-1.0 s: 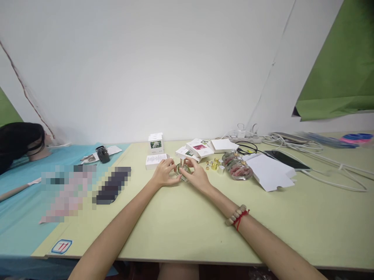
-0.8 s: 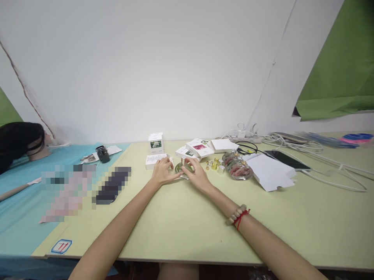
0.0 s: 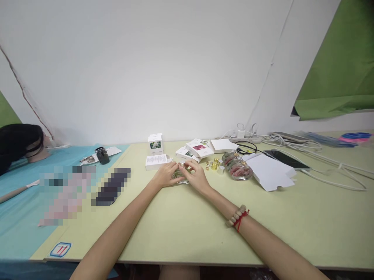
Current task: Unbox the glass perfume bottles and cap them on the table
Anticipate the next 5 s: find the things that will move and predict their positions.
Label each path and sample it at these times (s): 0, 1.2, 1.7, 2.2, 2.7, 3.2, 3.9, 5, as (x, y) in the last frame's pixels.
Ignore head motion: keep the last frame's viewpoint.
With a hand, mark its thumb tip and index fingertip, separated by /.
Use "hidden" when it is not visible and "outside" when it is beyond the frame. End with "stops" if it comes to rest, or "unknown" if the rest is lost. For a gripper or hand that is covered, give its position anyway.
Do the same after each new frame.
left hand: (184, 178)/(180, 172) (184, 176)/(182, 170) (183, 174)/(183, 170) (182, 172)/(184, 165) (184, 178)/(182, 172) (184, 176)/(182, 171) (183, 176)/(182, 171) (183, 174)/(184, 169)
right hand: (182, 168)/(181, 168) (183, 167)/(182, 161) (185, 166)/(182, 162) (186, 167)/(182, 163) (182, 169)/(183, 160) (183, 167)/(183, 165) (183, 167)/(181, 160) (184, 166)/(182, 159)

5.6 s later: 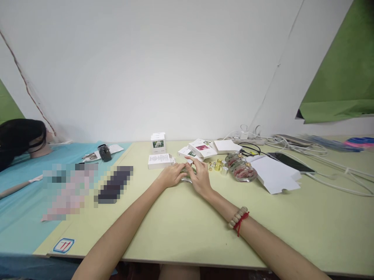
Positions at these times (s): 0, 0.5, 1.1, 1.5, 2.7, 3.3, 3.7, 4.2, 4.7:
small perfume bottle cap: hidden hidden (194, 163) (194, 164) (214, 164) (214, 165) hidden hidden hidden
right hand: (188, 165)/(185, 158) (189, 165)/(185, 158) (192, 162)/(190, 155) (195, 167)/(192, 164) (213, 164)/(211, 160) (214, 163)/(214, 161) (215, 173)/(215, 171) (205, 173)/(203, 172) (196, 163)/(194, 159)

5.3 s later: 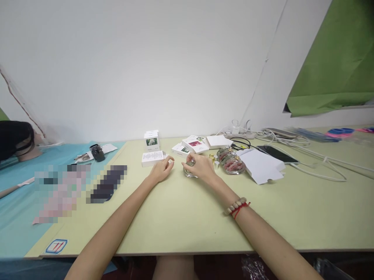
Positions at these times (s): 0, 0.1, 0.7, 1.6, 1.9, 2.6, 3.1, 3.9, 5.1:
round green glass perfume bottle: (190, 170) (190, 170) (203, 175) (222, 182) (228, 178) (241, 172) stops
white perfume carton with green picture: (153, 158) (153, 158) (153, 158) (153, 158) (153, 158) (153, 158) (152, 159) (166, 163) (167, 165)
left hand: (174, 163)/(175, 163) (174, 164)/(175, 163) (174, 165)/(174, 164) (174, 165)/(175, 165) (173, 165)/(174, 164) (171, 165)/(172, 162) (170, 163)/(167, 156) (174, 167)/(169, 161) (174, 175)/(171, 156)
right hand: (186, 164)/(189, 163) (187, 163)/(189, 162) (208, 162)/(202, 161) (219, 184)/(214, 175) (239, 183)/(232, 173) (250, 174)/(250, 169) (203, 163)/(193, 160) (183, 166)/(178, 165) (178, 170)/(180, 174)

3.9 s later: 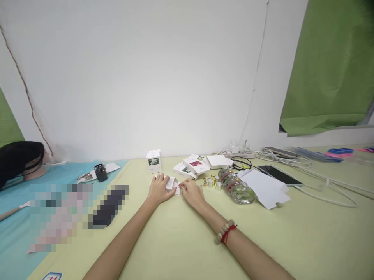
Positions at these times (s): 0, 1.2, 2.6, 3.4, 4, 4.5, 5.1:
white perfume carton with green picture: (167, 184) (168, 186) (170, 185) (169, 181) (170, 176) (172, 181) (173, 181)
left hand: (175, 188)/(171, 181) (175, 197)/(172, 176) (175, 194)/(173, 177) (169, 187)/(169, 175) (163, 185)/(165, 173) (165, 188)/(167, 176) (165, 188)/(167, 176)
right hand: (184, 187)/(179, 186) (179, 192)/(182, 196) (177, 191)/(180, 196) (181, 184)/(179, 186) (189, 176)/(186, 178) (181, 183)/(184, 177) (186, 182)/(185, 177)

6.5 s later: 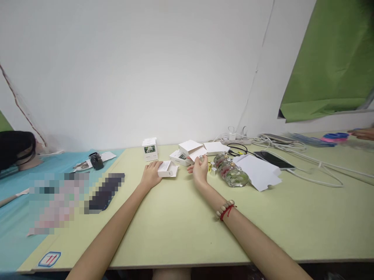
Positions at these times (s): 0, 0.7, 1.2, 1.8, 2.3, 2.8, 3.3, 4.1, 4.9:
white perfume carton with green picture: (166, 169) (166, 169) (166, 169) (166, 169) (166, 169) (166, 168) (171, 171) (172, 164) (196, 150)
plain white inner box: (193, 150) (218, 128) (254, 130) (264, 128) (267, 133) (237, 154) stops
left hand: (161, 174)/(163, 164) (161, 174)/(163, 164) (162, 174)/(164, 164) (162, 173)/(164, 164) (162, 174)/(164, 164) (161, 174)/(163, 164) (167, 176)/(165, 169) (163, 169)/(159, 158) (158, 170)/(155, 162)
right hand: (197, 157)/(201, 153) (222, 147)/(227, 144) (240, 147)/(244, 145) (250, 146)/(258, 144) (258, 153)/(268, 151) (257, 154)/(268, 150) (196, 159)/(197, 151) (179, 170)/(179, 164) (196, 158)/(192, 159)

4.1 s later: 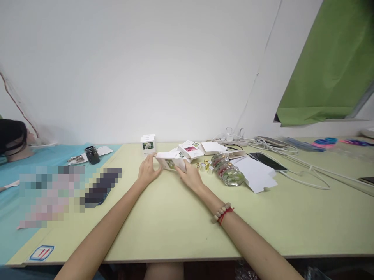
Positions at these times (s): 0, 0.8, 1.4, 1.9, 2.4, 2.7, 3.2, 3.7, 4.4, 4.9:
white perfume carton with green picture: (171, 162) (195, 149) (197, 151) (205, 154) (204, 152) (194, 152) (183, 159) (181, 157) (181, 154) (181, 152)
left hand: (161, 166)/(157, 154) (155, 167)/(153, 159) (154, 168)/(151, 162) (155, 168)/(152, 165) stops
right hand: (177, 167)/(178, 161) (195, 156)/(190, 157) (179, 176)/(174, 174) (201, 167)/(196, 153) (203, 161)/(196, 152) (199, 157)/(192, 148) (193, 162)/(187, 157) (189, 164)/(184, 158) (188, 165)/(184, 166) (191, 168)/(190, 166)

